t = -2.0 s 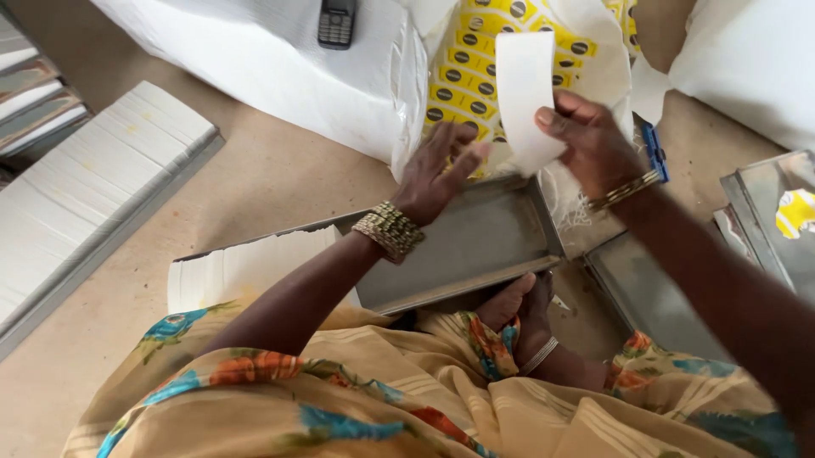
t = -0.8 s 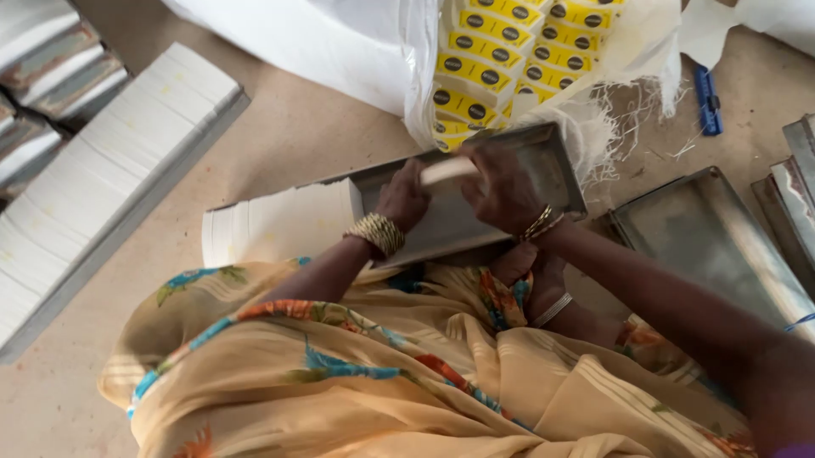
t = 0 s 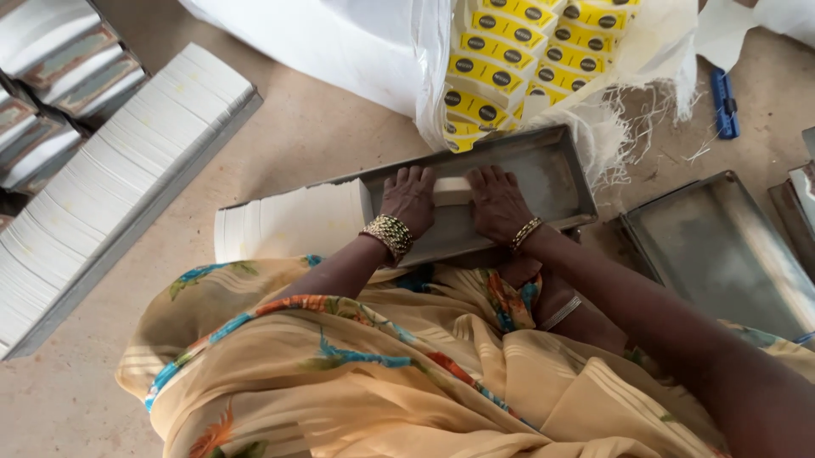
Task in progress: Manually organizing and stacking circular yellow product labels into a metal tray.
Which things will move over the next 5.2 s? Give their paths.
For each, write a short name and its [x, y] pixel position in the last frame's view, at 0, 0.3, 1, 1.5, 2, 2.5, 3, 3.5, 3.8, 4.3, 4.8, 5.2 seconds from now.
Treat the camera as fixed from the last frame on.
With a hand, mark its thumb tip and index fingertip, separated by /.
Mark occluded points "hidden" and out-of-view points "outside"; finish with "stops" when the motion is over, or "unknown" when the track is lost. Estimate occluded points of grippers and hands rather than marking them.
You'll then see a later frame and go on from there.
stack of yellow labels with white backs: [452, 190] [471, 176] [469, 133] [413, 191] [382, 216] [383, 220] [377, 223] hidden hidden hidden hidden hidden
left hand: [429, 200]/[431, 177] [468, 189]/[460, 168] [482, 191]/[486, 168] [371, 113]/[350, 100] [362, 189]/[354, 169] [365, 209]/[359, 176] [355, 203]/[348, 185] [401, 117]/[382, 111] [465, 67]/[465, 19] [465, 51]/[463, 1] [461, 57]/[456, 14] [455, 48]/[460, 10]
right hand: [472, 204]/[469, 178] [478, 193]/[478, 170] [508, 137]/[488, 154] [411, 202]/[429, 190] [378, 228]/[397, 219] [383, 245]/[397, 218] [380, 249]/[390, 222] [504, 110]/[518, 96] [487, 113]/[500, 72] [492, 91]/[497, 55] [480, 74]/[482, 57] [471, 50]/[468, 48]

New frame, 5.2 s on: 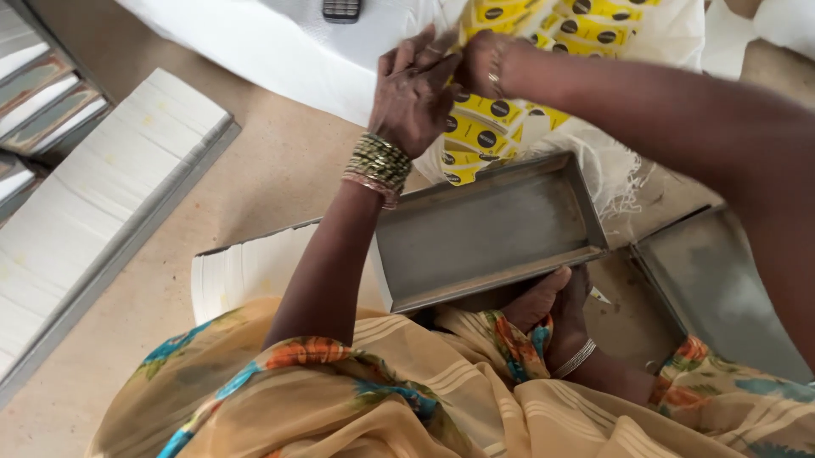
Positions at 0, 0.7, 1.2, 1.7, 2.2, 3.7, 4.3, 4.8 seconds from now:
stack of yellow labels with white backs: hidden hidden [455, 157] [455, 157] [457, 161] [459, 143] [521, 154] [477, 230]
left hand: [451, 93]/[456, 53] [449, 101]/[453, 65] [450, 105]/[451, 70] [452, 103]/[450, 70] [446, 108]/[450, 74] [460, 92]/[460, 42] [516, 212]/[481, 173] [476, 249]/[475, 221]
right hand: [465, 86]/[462, 82] [475, 146]/[481, 109] [452, 153]/[458, 98] [465, 138]/[457, 106] [459, 154]/[462, 131] [470, 160]/[474, 150] [524, 191]/[511, 172] [471, 241]/[478, 203]

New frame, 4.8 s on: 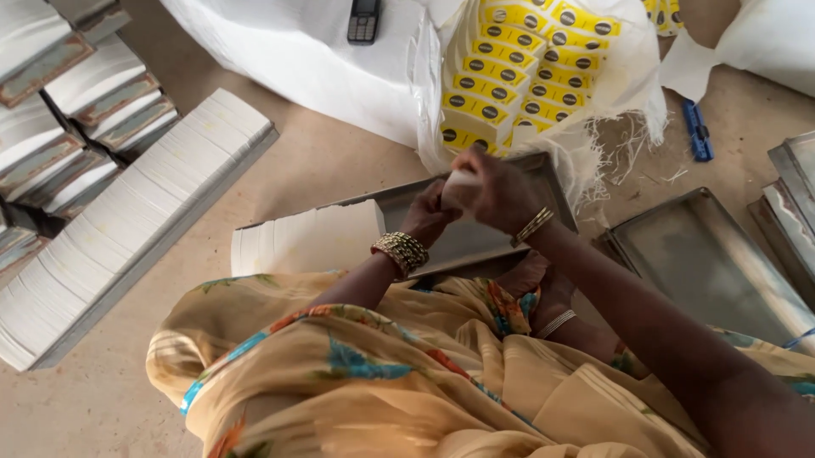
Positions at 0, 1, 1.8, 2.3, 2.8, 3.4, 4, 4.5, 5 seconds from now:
stack of yellow labels with white backs: [461, 190] [457, 215] [458, 213] [472, 199] [463, 174] [458, 213] [398, 238] [391, 242] [392, 242]
left hand: [463, 212]/[463, 189] [438, 228]/[435, 204] [437, 228]/[435, 199] [468, 209]/[452, 193] [445, 213]/[444, 196] [451, 201]/[426, 187] [360, 196]/[358, 190] [375, 227]/[372, 203] [381, 227]/[371, 208]
right hand: [454, 194]/[461, 163] [465, 227]/[460, 197] [476, 223]/[473, 196] [483, 219]/[483, 188] [488, 175]/[497, 152] [455, 203]/[473, 195] [392, 233]/[411, 220] [388, 265]/[397, 226] [393, 277]/[400, 236]

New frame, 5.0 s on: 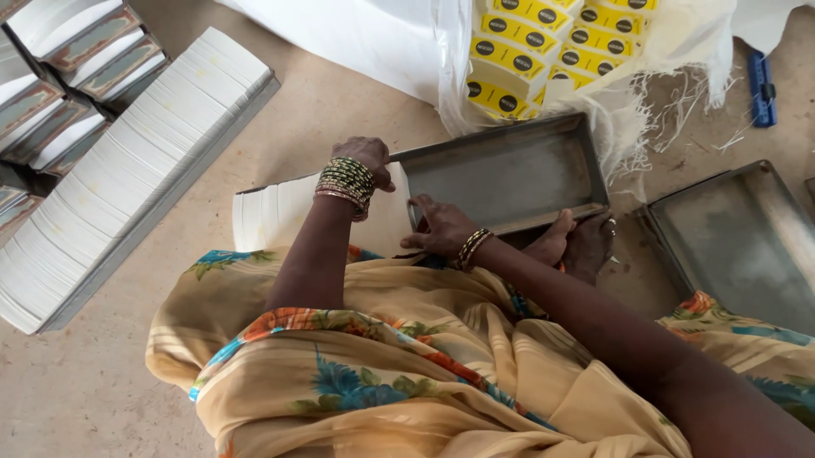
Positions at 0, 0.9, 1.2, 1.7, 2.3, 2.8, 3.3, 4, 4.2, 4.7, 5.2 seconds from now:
stack of yellow labels with white backs: hidden [483, 87] [483, 87] [483, 87] [483, 87] [476, 78] [481, 83] [545, 16] [580, 28] [498, 177] [474, 164]
left hand: [392, 189]/[381, 168] [491, 140]/[493, 136] [489, 140]/[490, 138] [487, 141]/[488, 138] [483, 147]/[485, 146] [483, 140]/[487, 130] [480, 146]/[487, 132] [484, 148]/[481, 141] [487, 70]/[497, 75] [471, 187]/[466, 169] [473, 185]/[464, 164]
right hand: [404, 244]/[412, 199] [542, 104]/[543, 104] [531, 92]/[535, 94] [497, 97]/[531, 97] [496, 66]/[507, 77] [477, 67]/[491, 78] [480, 80]/[486, 94] [584, 23]/[573, 28] [635, 14]/[611, 14] [512, 189]/[512, 169] [485, 179]/[479, 144]

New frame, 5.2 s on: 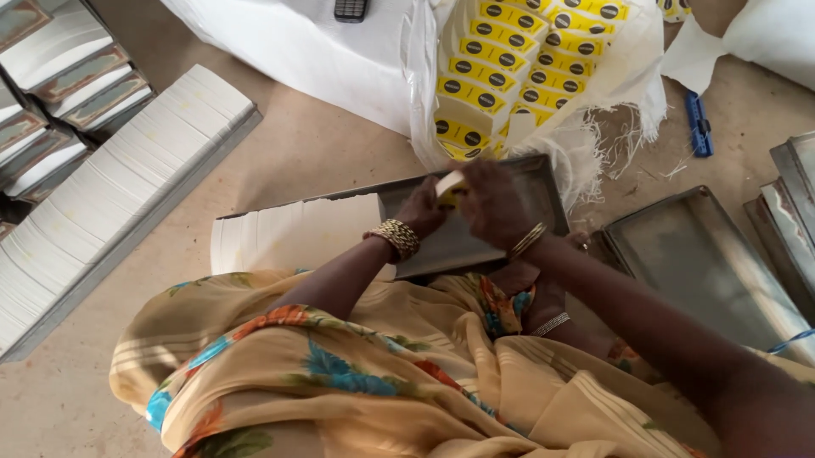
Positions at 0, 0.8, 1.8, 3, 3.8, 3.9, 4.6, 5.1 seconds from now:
stack of yellow labels with white backs: [452, 187] [457, 188] [396, 230] hidden hidden hidden hidden hidden
left hand: [451, 208]/[443, 188] [451, 197]/[441, 180] [370, 196]/[362, 184] [482, 164]/[475, 150] [462, 183]/[462, 184] [461, 183]/[462, 184] [457, 181]/[459, 180] [457, 179]/[462, 176]
right hand: [462, 201]/[456, 168] [472, 207]/[474, 180] [393, 242]/[408, 220] [510, 127]/[506, 128] [478, 150]/[485, 142] [469, 139]/[479, 144] [467, 126]/[474, 132] [459, 125]/[466, 132]

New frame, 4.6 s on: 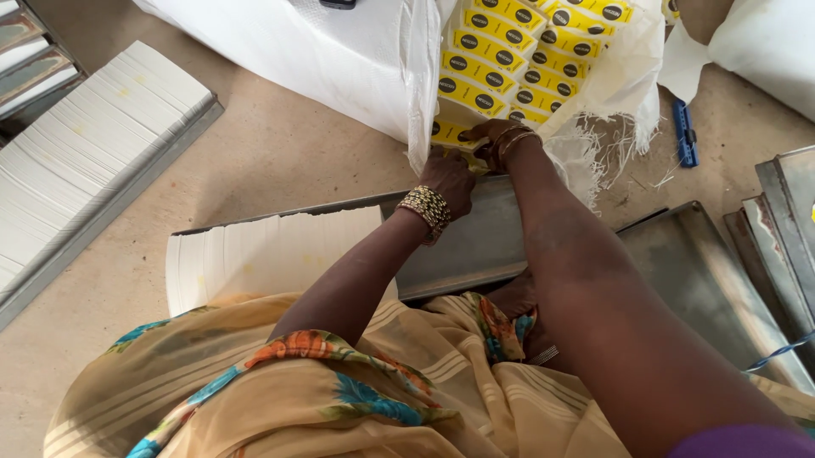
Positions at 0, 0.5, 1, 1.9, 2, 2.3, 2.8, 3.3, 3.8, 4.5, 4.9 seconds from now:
stack of yellow labels with white backs: [451, 134] [450, 134] [450, 121] [479, 212] [475, 225] [478, 237] [460, 233] [483, 222] [510, 213] [485, 226] [485, 202]
single yellow label with white back: hidden hidden hidden hidden hidden hidden [535, 128] [512, 212] hidden hidden hidden
left hand: [461, 196]/[462, 194] [460, 194]/[464, 189] [460, 190]/[473, 171] [462, 243]/[457, 222] [456, 241]/[452, 225] [453, 240]/[451, 230] [444, 243]/[438, 232] [478, 208]/[489, 208] [487, 207]/[496, 208] [467, 253]/[481, 228] [474, 223]/[468, 207]
right hand: [466, 132]/[473, 137] [458, 130]/[464, 137] [453, 119]/[460, 114] [504, 219]/[497, 209] [522, 193]/[516, 184] [525, 148]/[523, 110] [577, 135]/[579, 134] [553, 223]/[559, 215] [536, 226]/[543, 187] [502, 239]/[496, 221] [501, 224]/[507, 199]

